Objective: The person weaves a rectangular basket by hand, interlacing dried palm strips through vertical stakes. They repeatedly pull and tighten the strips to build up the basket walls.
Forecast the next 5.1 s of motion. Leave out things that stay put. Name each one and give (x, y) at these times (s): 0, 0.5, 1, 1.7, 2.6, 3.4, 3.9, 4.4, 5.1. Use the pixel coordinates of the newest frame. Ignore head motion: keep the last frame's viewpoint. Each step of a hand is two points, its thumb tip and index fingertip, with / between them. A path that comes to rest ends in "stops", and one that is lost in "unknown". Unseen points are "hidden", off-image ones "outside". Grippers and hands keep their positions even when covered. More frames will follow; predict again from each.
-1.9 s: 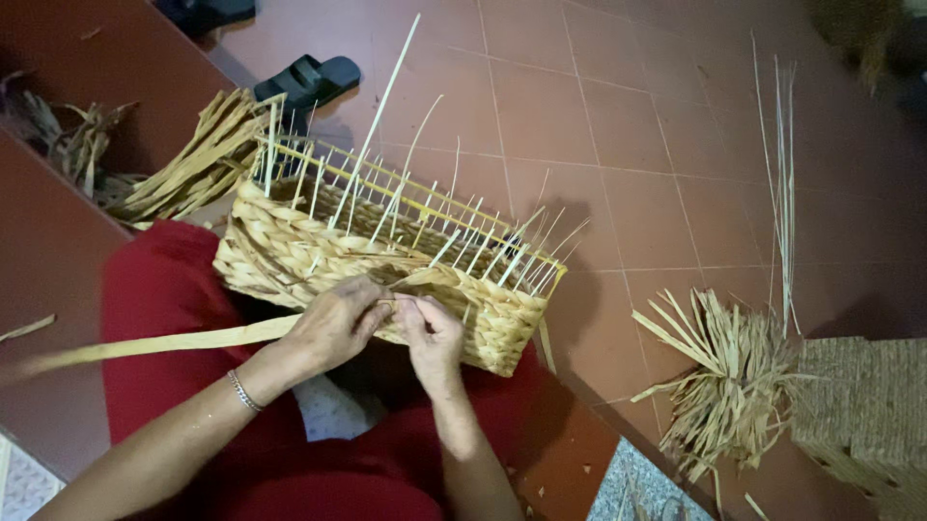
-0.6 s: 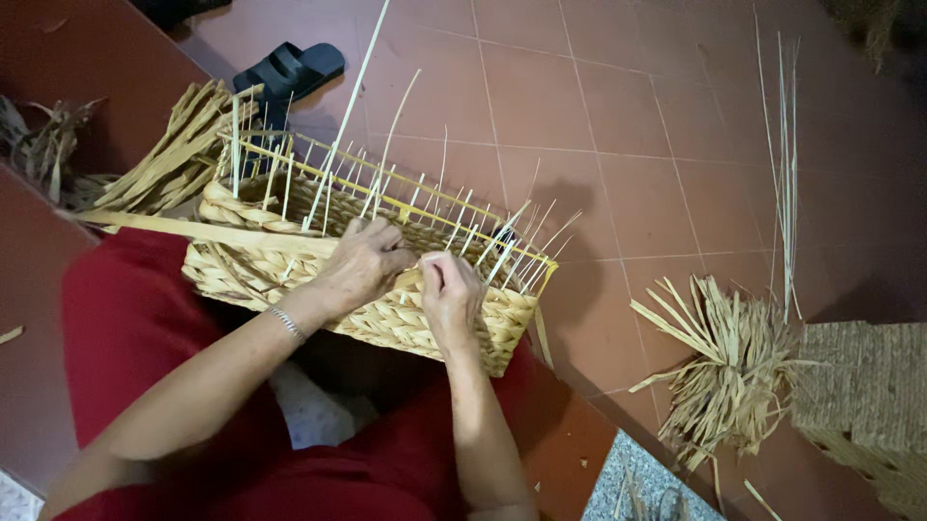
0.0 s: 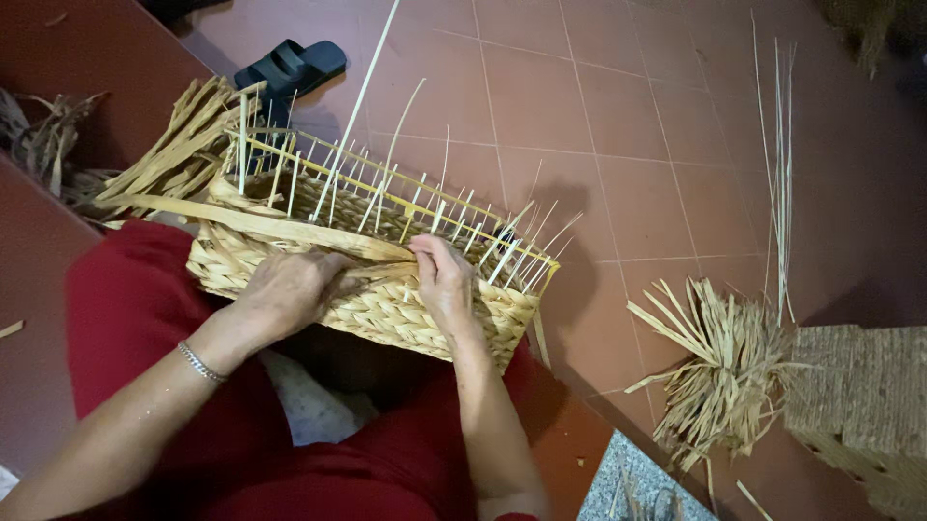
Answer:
wide dried palm strip: (268, 227) (266, 222) (255, 222) (243, 244) (242, 246) (237, 255) (212, 247) (249, 265) (189, 211)
narrow dried palm strip: (340, 275) (295, 247) (267, 115) (396, 118) hidden (369, 254) (317, 232) (222, 209) (230, 217)
left hand: (346, 292)/(340, 269) (312, 270)/(329, 251) (404, 269)/(415, 246) (402, 236)/(419, 221) (393, 226)/(398, 227) (352, 257)/(354, 268) (319, 242)/(308, 255) (186, 176)/(230, 196) (317, 259)/(329, 230)
right hand: (417, 251)/(414, 242) (412, 274)/(409, 254) (420, 248)/(427, 228) (400, 247)/(401, 250) (410, 247)/(414, 241) (407, 250)/(414, 242) (402, 248)/(411, 238) (398, 249)/(411, 247) (390, 267)/(386, 244)

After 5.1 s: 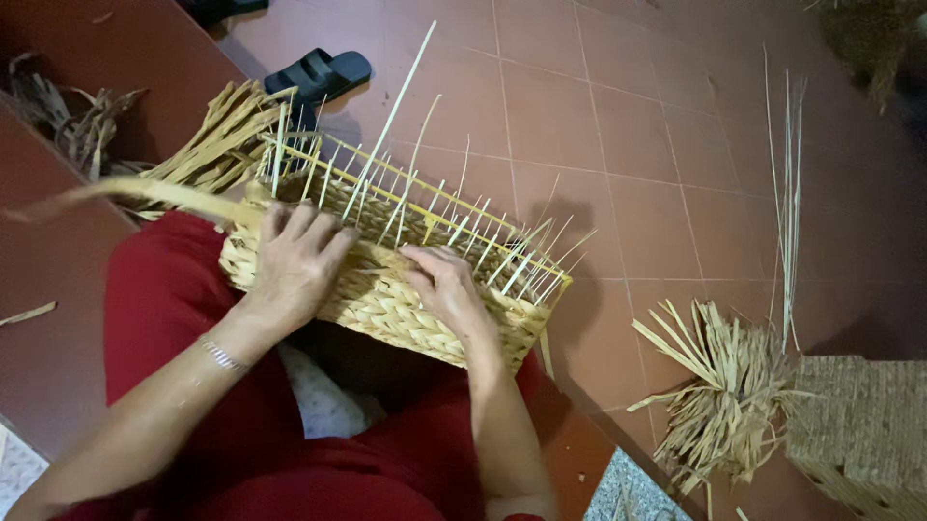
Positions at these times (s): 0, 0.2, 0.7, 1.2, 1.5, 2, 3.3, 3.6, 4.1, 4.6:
wide dried palm strip: (217, 207) (307, 122) (253, 118) (190, 339) (183, 223) (275, 207) (245, 217) (271, 150) (399, 164) (322, 189)
narrow dried palm strip: (254, 214) (255, 217) (246, 230) (262, 246) (256, 246) (217, 238) (216, 214) (231, 212) (218, 252) (197, 333)
left hand: (336, 260)/(349, 233) (380, 279)/(393, 255) (402, 258)/(401, 246) (401, 274)/(417, 254) (363, 244)/(371, 195) (327, 238)/(322, 216) (353, 242)/(347, 238) (366, 269)/(370, 245) (400, 242)/(394, 235) (389, 275)/(398, 270)
right hand: (404, 272)/(402, 249) (415, 258)/(415, 251) (423, 261)/(423, 261) (413, 244)/(411, 237) (410, 248)/(405, 246) (388, 252)/(398, 244) (400, 279)/(394, 245) (402, 251)/(400, 244) (406, 259)/(402, 244) (409, 244)/(403, 237)

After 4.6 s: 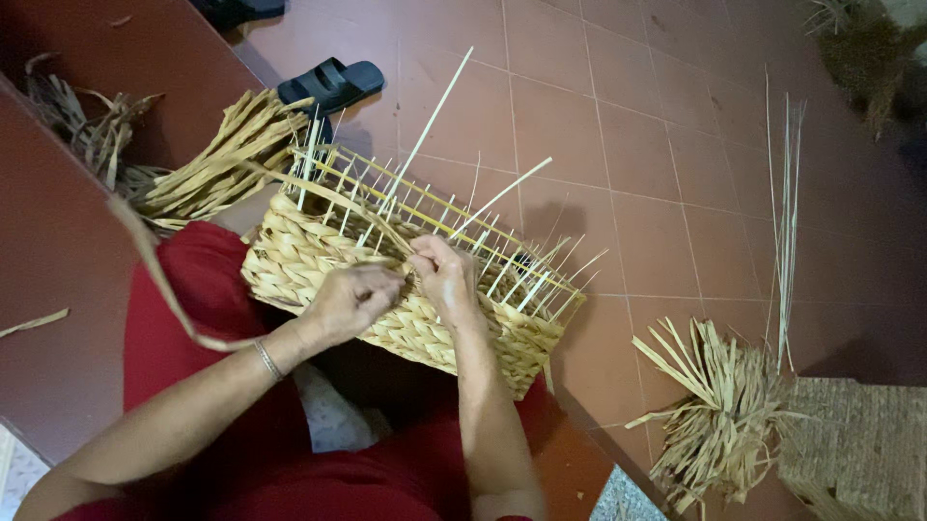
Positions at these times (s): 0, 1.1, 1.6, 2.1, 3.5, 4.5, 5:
rectangular woven basket: (408, 284) (454, 278) (455, 274) (442, 285) (433, 324) (434, 330) (430, 333)
bundle of long dried palm strips: (177, 182) (177, 182) (177, 182) (177, 182) (179, 170) (186, 157) (208, 202)
wide dried palm strip: (333, 198) (300, 313) (304, 308) (296, 323) (283, 443) (237, 411) (229, 414)
narrow dried palm strip: (203, 340) (307, 223) (357, 217) (353, 237) (366, 338) (367, 372) (362, 373)
dried palm strip with dark curled end: (33, 321) (33, 321) outside outside (117, 273) (94, 242) (102, 280)
left hand: (397, 288)/(406, 282) (233, 199)/(218, 190) (86, 296)/(82, 284) (169, 197)/(166, 205) (236, 228)/(206, 150) (233, 207)/(204, 124) (273, 251)/(226, 175)
right hand: (416, 256)/(412, 249) (457, 248)/(461, 245) (465, 241)/(469, 238) (460, 260)/(461, 256) (494, 326)/(501, 321) (502, 336)/(507, 332) (501, 342)/(505, 337)

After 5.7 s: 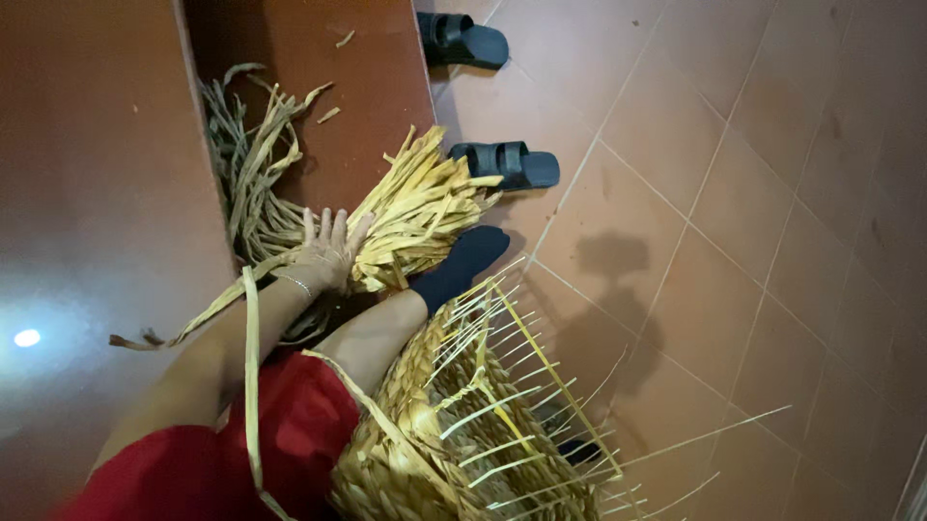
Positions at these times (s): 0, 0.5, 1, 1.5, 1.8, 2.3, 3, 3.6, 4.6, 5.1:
rectangular woven basket: (466, 431) (474, 431) (504, 432) (549, 418) (546, 425) (514, 442) (481, 466) (480, 452) stops
bundle of long dried palm strips: (333, 232) (345, 185) (29, 74) outside (79, 350) stops
wide dried palm strip: (256, 463) (280, 447) (367, 390) (402, 345) (402, 344) (364, 359) (264, 387) (274, 355) (385, 221) (389, 229)
narrow dried palm strip: (388, 427) (401, 404) (421, 324) (457, 301) (459, 301) (425, 305) (376, 322) (376, 312) (371, 299) (363, 320)
long crinkled dried palm strip: hidden hidden hidden hidden hidden (73, 345) (260, 301) (270, 290) (271, 282) (269, 276)
left hand: (355, 281)/(378, 203) (384, 197)/(384, 170) (519, 241)/(516, 221) (216, 263)/(215, 240) (146, 356)/(139, 329) (206, 330)/(206, 319) (477, 444)/(485, 426) (460, 439)/(481, 425) (468, 398)/(482, 376) (450, 425)/(458, 426)
right hand: (527, 493)/(535, 486) (527, 480)/(534, 472) (533, 436)/(539, 431) (557, 397)/(563, 391) (558, 398)/(568, 393) (533, 415)/(538, 404) (477, 461)/(482, 465) (496, 399)/(513, 393) (487, 412)/(490, 401) (485, 391)/(488, 386)

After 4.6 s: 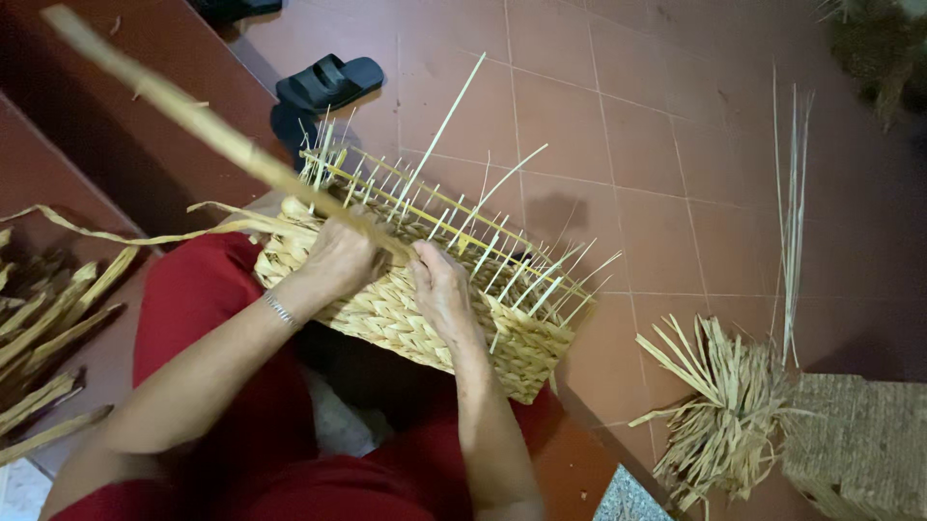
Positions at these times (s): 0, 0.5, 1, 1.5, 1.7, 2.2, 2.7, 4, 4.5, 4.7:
wide dried palm strip: (239, 149) (249, 158) (244, 202) (205, 248) (298, 218) (292, 223) (347, 173) (248, 255) (227, 252) (278, 262)
narrow dried palm strip: (268, 219) (271, 237) hidden hidden hidden hidden hidden hidden hidden hidden
long crinkled dried palm strip: (174, 237) (168, 230) (171, 226) (167, 226) (173, 228) (183, 238) (241, 222) (325, 191) (276, 223) (133, 210)
left hand: (392, 258)/(391, 235) (384, 278)/(391, 275) (325, 241)/(341, 225) (318, 247)/(316, 231) (331, 271)/(330, 241) (339, 254)/(335, 239) (383, 258)/(382, 236) (334, 243)/(363, 214) (282, 230)/(298, 222) (230, 228)/(231, 215)
right hand: (413, 261)/(411, 254) (405, 250)/(405, 246) (402, 248)/(402, 255) (404, 245)/(408, 252) (401, 247)/(423, 232) (389, 275)/(387, 254) (403, 257)/(410, 265) (386, 244)/(389, 250) (393, 238)/(395, 234) (394, 238)/(399, 240)

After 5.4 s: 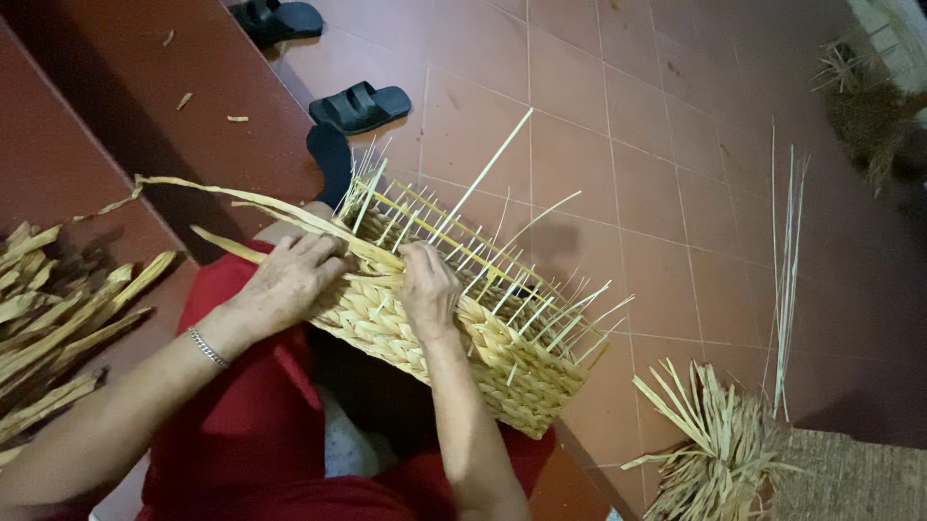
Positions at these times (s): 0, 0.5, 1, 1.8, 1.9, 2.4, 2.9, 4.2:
rectangular woven basket: (443, 316) (443, 316) (442, 315) (444, 317) (445, 318) (453, 313) (464, 310) (456, 316)
wide dried palm strip: (268, 260) (239, 220) (288, 193) (289, 227) (243, 247) (272, 215) (298, 211) (293, 222)
long crinkled dried palm strip: (253, 198) (232, 188) (238, 227) (233, 318) (237, 319) (246, 316) (275, 305) (200, 329)
long thin dried palm strip: hidden hidden hidden hidden hidden hidden outside (171, 214)
left hand: (341, 290)/(347, 265) (337, 223)/(340, 208) (394, 250)/(394, 240) (337, 234)/(338, 221) (336, 237)/(334, 229) (284, 202)/(257, 189) (60, 227)/(59, 225) (404, 262)/(400, 252)
right hand: (407, 252)/(406, 248) (396, 270)/(400, 253) (409, 263)/(407, 255) (399, 255)/(399, 258) (402, 251)/(403, 259) (412, 247)/(414, 248) (424, 245)/(429, 244) (418, 276)/(418, 272)

